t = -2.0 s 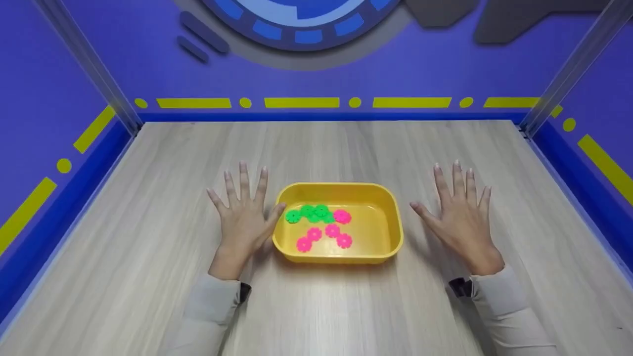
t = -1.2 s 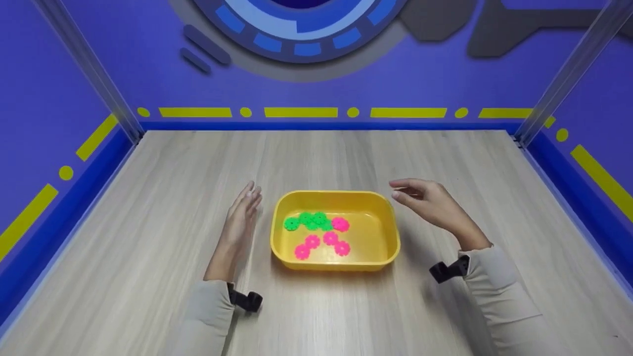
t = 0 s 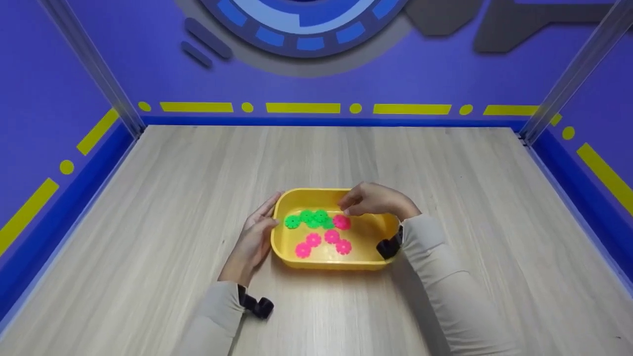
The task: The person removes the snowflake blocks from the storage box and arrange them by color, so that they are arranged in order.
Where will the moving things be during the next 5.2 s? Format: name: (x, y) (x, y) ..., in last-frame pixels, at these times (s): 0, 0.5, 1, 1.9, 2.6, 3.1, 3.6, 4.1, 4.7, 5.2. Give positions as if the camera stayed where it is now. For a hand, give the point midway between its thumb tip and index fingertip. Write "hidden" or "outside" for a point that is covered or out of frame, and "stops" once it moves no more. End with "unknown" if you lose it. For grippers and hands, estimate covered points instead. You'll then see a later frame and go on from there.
pink snowflake block: (341, 222) (341, 222) (338, 226) (337, 231) (339, 231) (342, 228) (350, 218) (366, 210) (387, 208) (403, 211)
right hand: (346, 214) (344, 222) (342, 227) (340, 234) (343, 231) (345, 226) (353, 218) (370, 210) (390, 207) (408, 209)

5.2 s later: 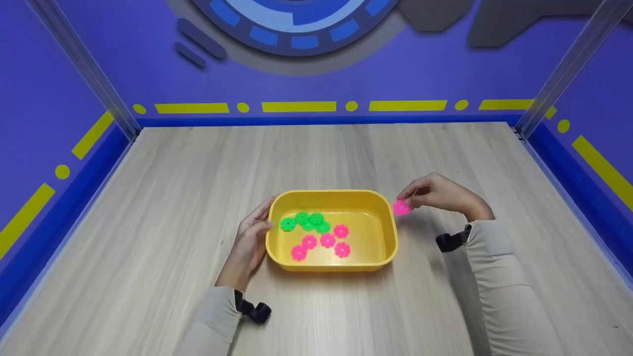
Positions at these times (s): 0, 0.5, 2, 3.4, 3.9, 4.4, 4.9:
pink snowflake block: (401, 208) (407, 216) (406, 226) stops
right hand: (406, 206) (412, 214) (409, 225) (408, 218) (398, 205) (376, 204) (356, 213)

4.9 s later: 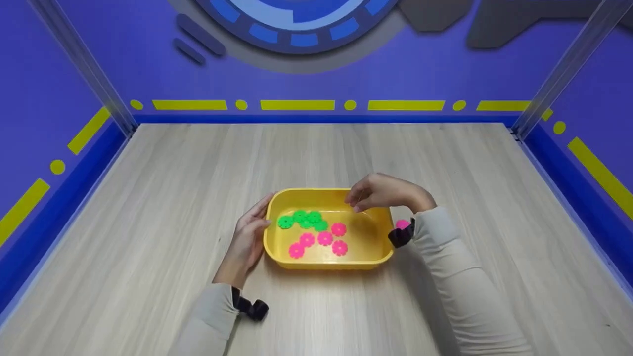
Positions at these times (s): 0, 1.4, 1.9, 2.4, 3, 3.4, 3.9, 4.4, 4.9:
pink snowflake block: (339, 229) (337, 230) (339, 230) (340, 231) (340, 231) (339, 231) (339, 229) (341, 224) (349, 218)
right hand: (354, 211) (338, 233) (341, 234) (342, 236) (342, 236) (340, 236) (343, 231) (345, 224) (353, 218)

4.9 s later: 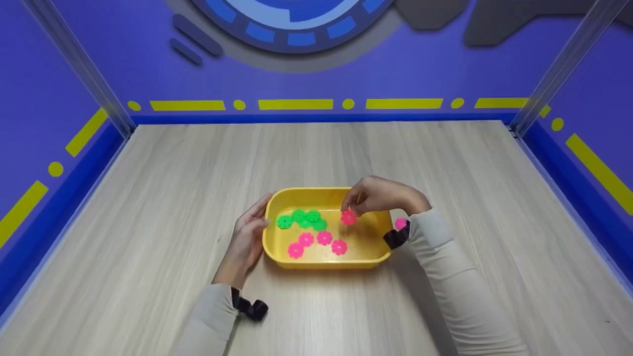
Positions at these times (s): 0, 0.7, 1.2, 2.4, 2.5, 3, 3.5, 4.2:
pink snowflake block: (348, 217) (370, 210) (388, 206) (418, 220) (420, 221) stops
right hand: (352, 217) (374, 210) (392, 207) (422, 219) (423, 220) (423, 221) (423, 223) (421, 216)

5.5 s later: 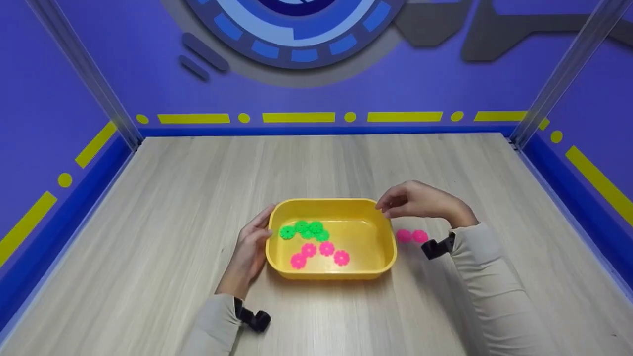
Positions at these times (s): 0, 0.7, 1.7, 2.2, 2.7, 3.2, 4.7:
right hand: (383, 217) (352, 227) (334, 243) (329, 248) (328, 254) (329, 253) (327, 247)

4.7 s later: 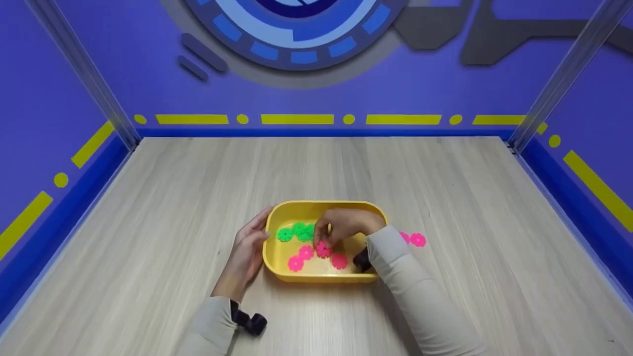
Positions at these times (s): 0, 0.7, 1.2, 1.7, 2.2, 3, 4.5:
pink snowflake block: (323, 249) (323, 247) (329, 245) (335, 241) (344, 234) (362, 228) (391, 223)
right hand: (325, 250) (327, 246) (334, 243) (340, 239) (347, 233) (366, 227) (395, 223)

